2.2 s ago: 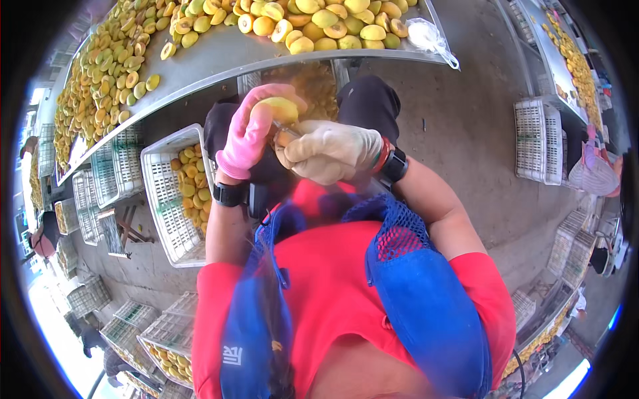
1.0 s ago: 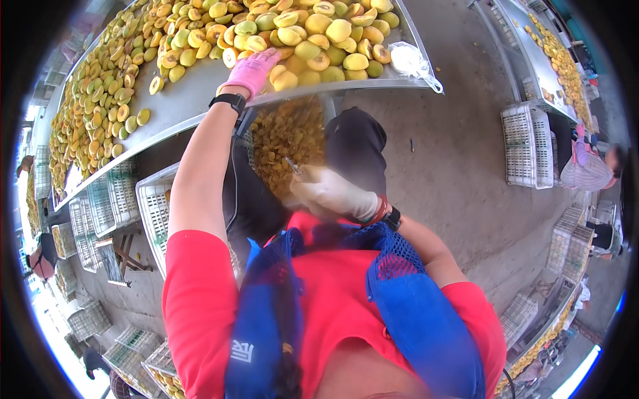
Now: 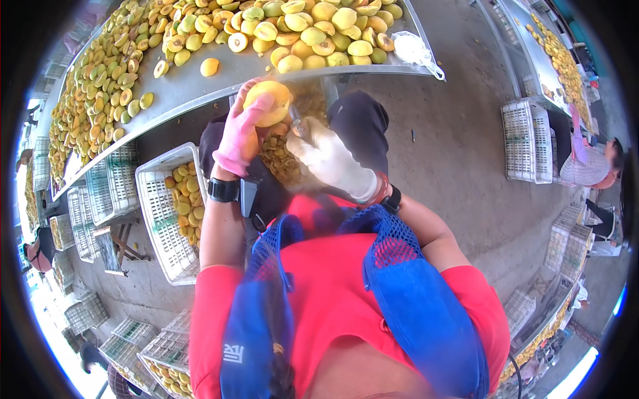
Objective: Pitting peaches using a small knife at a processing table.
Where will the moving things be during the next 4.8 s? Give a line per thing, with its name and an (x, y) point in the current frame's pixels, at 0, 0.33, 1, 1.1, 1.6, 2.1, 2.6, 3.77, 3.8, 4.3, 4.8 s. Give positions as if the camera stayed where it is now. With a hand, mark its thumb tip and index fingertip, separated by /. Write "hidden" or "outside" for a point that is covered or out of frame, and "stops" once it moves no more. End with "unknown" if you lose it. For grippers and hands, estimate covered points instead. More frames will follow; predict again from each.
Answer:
small pitting knife: (299, 124) (303, 128) (295, 137) (295, 136) (290, 141) (284, 146) (276, 156) outside outside outside outside
yellow peach half: (269, 103) (281, 111) (282, 114) (282, 114) (281, 119) (281, 125) (214, 127) hidden hidden hidden hidden
left hand: (264, 92)/(273, 81) (267, 100)/(282, 89) (279, 116)/(277, 94) (279, 116)/(278, 93) (273, 121)/(281, 98) (257, 127)/(285, 105) (183, 123)/(215, 105) (445, 191)/(460, 173) (445, 192)/(461, 174) (430, 201)/(451, 178) (422, 173)/(438, 149)
right hand: (292, 142)/(294, 141) (292, 141)/(292, 142) (288, 150)/(293, 156) (288, 152)/(292, 158) (291, 160)/(295, 158) (284, 168)/(289, 164) (275, 169)/(277, 172) unknown

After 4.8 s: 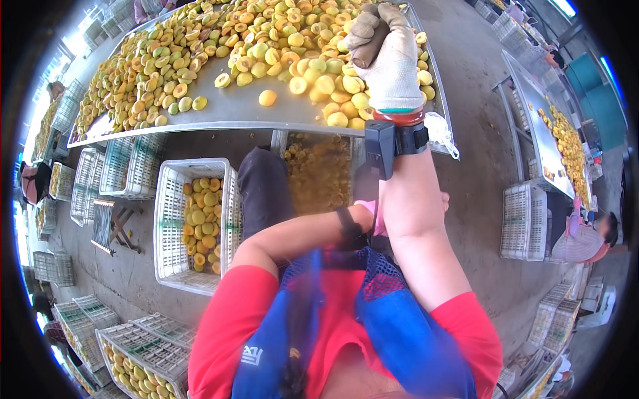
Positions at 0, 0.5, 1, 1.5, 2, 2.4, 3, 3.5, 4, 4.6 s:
small pitting knife: (369, 48) (392, 104) (393, 128) (396, 133) (397, 133) (395, 134) (399, 135) (398, 135) (401, 135) (396, 131)
large orange peach half: hidden hidden hidden hidden hidden hidden (252, 51) (255, 72) (254, 80) (260, 86)
left hand: (433, 225)/(446, 211) (339, 161)/(334, 146) (290, 86)/(282, 72) (290, 69)/(290, 59) (250, 62)/(240, 57) (237, 59)/(235, 60) (254, 42)/(249, 44) (261, 65)/(256, 66) (260, 73)/(259, 73) (267, 79)/(266, 82)
right hand: (386, 6)/(377, 10) (382, 107)/(391, 103) (390, 129)/(395, 125) (394, 136)/(396, 127) (396, 136)/(397, 128) (393, 139)/(395, 129) (397, 138)/(399, 130) (397, 137)/(399, 132) (399, 139)/(401, 129) (394, 133)/(395, 125)

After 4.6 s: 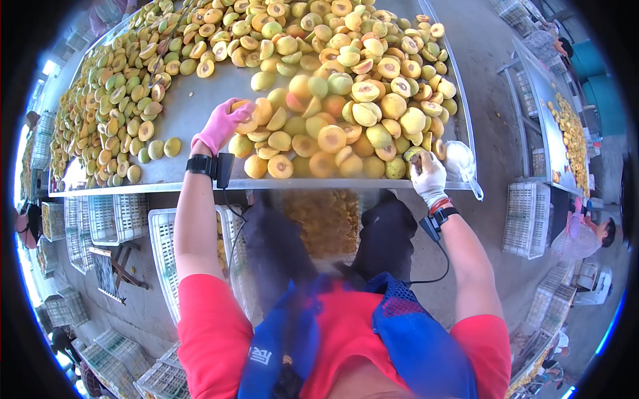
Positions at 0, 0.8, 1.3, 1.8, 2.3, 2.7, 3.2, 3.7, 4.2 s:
small pitting knife: (416, 162) (394, 203) (380, 240) (351, 257) (357, 255) (353, 255) (355, 268) (361, 256) (366, 264)
large orange peach half: (245, 116) (294, 209) (345, 244) (330, 244) (344, 248) (343, 245) (346, 251) (351, 247) (352, 254)
left hand: (253, 107)/(252, 106) (298, 219)/(290, 180) (344, 248)/(332, 216) (330, 242)/(319, 221) (329, 241)/(338, 218) (339, 243)/(336, 221) (347, 258)/(337, 225) (353, 250)/(348, 224) (362, 258)/(364, 232)
right hand: (414, 164)/(416, 154) (381, 218)/(376, 212) (363, 252)/(370, 240) (346, 268)/(354, 261) (349, 268)/(355, 263) (342, 270)/(341, 264) (349, 276)/(353, 270) (353, 271)/(341, 258) (355, 279)/(360, 279)

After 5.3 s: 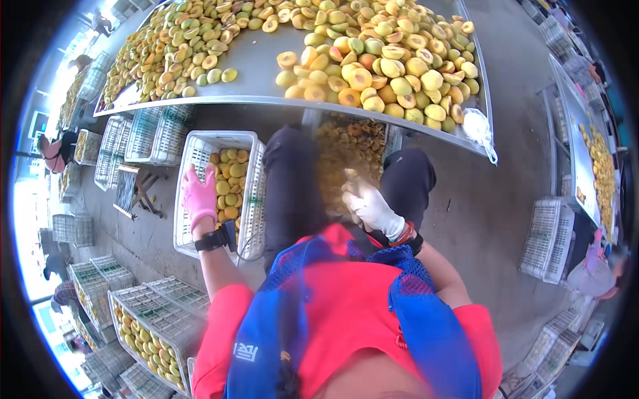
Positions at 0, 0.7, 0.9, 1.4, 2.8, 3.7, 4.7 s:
small pitting knife: (351, 183) (367, 178) (366, 177) (363, 173) (368, 173) (358, 183) (353, 195)
yellow peach half: (315, 94) (325, 92) (336, 89) (350, 124) (365, 155) (361, 165) (361, 177)
left hand: (210, 166)/(191, 165) (329, 96)/(313, 87) (339, 97)/(328, 80) (351, 132)/(347, 104) (361, 161)/(368, 132) (336, 119)/(378, 156) (359, 154)/(371, 174)
right hand: (346, 196)/(344, 189) (360, 194)/(360, 193) (360, 191)/(362, 183) (358, 190)/(366, 175) (357, 185)/(360, 184) (350, 201)/(353, 199) (351, 215)/(351, 216)

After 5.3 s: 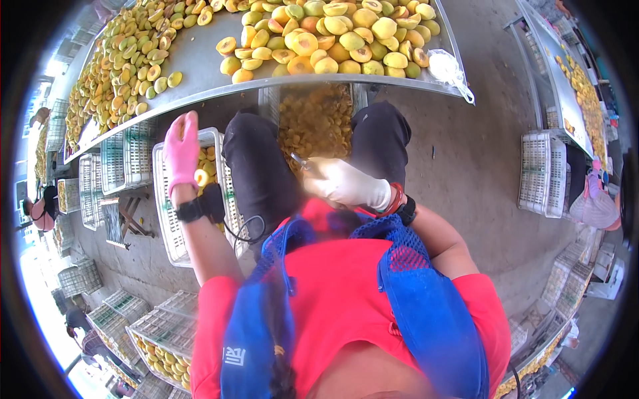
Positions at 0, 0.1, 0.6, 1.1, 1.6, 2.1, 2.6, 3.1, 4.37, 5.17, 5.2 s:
small pitting knife: (303, 164) (302, 163) (310, 160) (316, 152) (341, 106) (339, 113) (335, 122) (320, 134) (317, 135) (310, 133) (310, 133)
yellow peach half: hidden hidden (247, 65) (265, 68) (309, 107) (316, 115) (301, 110) (302, 115) (303, 115) (294, 117) (294, 117)
left hand: (192, 113)/(186, 116) (214, 87)/(203, 90) (259, 58)/(244, 66) (270, 62)/(267, 63) (315, 109)/(311, 92) (308, 109)/(313, 101) (285, 102)/(297, 92) (279, 101)/(301, 95) (295, 118)/(303, 97) (269, 132)/(286, 92) (269, 130)/(286, 92)
right hand: (310, 187)/(311, 186) (309, 186)/(310, 184) (313, 177)/(318, 178) (315, 171)/(319, 171) (325, 118)/(339, 108) (323, 129)/(339, 120) (327, 137)/(337, 128) (312, 150)/(317, 145) (310, 155)/(311, 143) (300, 152)/(305, 140) (300, 152)/(304, 140)

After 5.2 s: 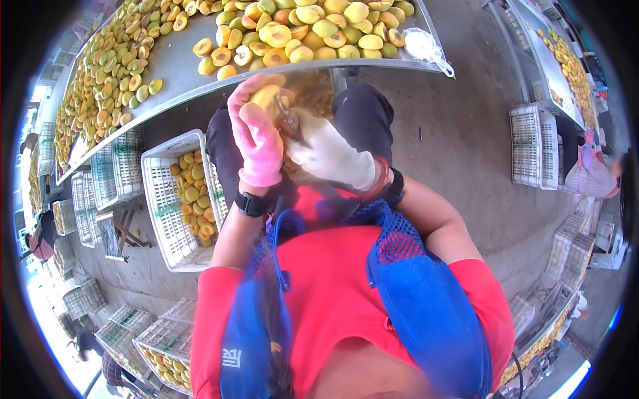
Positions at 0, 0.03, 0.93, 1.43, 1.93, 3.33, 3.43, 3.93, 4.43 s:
small pitting knife: (288, 119) (287, 119) (285, 139) (289, 149) (293, 145) (301, 117) (299, 111) (300, 118) (297, 125)
yellow peach half: (268, 102) (267, 102) (273, 114) (284, 124) hidden hidden hidden hidden hidden
orange peach half: hidden hidden hidden hidden hidden (265, 75) (270, 83) (290, 96) (290, 100)
left hand: (243, 117)/(259, 80) (243, 116)/(259, 80) (262, 124)/(273, 91) (281, 123)/(294, 107) (152, 163)/(146, 171) (257, 64)/(267, 61) (260, 70)/(270, 65) (270, 88)/(284, 78) (278, 94)/(284, 81)
right hand: (279, 138)/(284, 127) (280, 138)/(283, 126) (285, 164)/(294, 167) (294, 177)/(299, 170) (295, 165)/(304, 170) (297, 137)/(302, 134) (296, 128)/(305, 124) (293, 131)/(300, 125) (284, 131)/(294, 134)

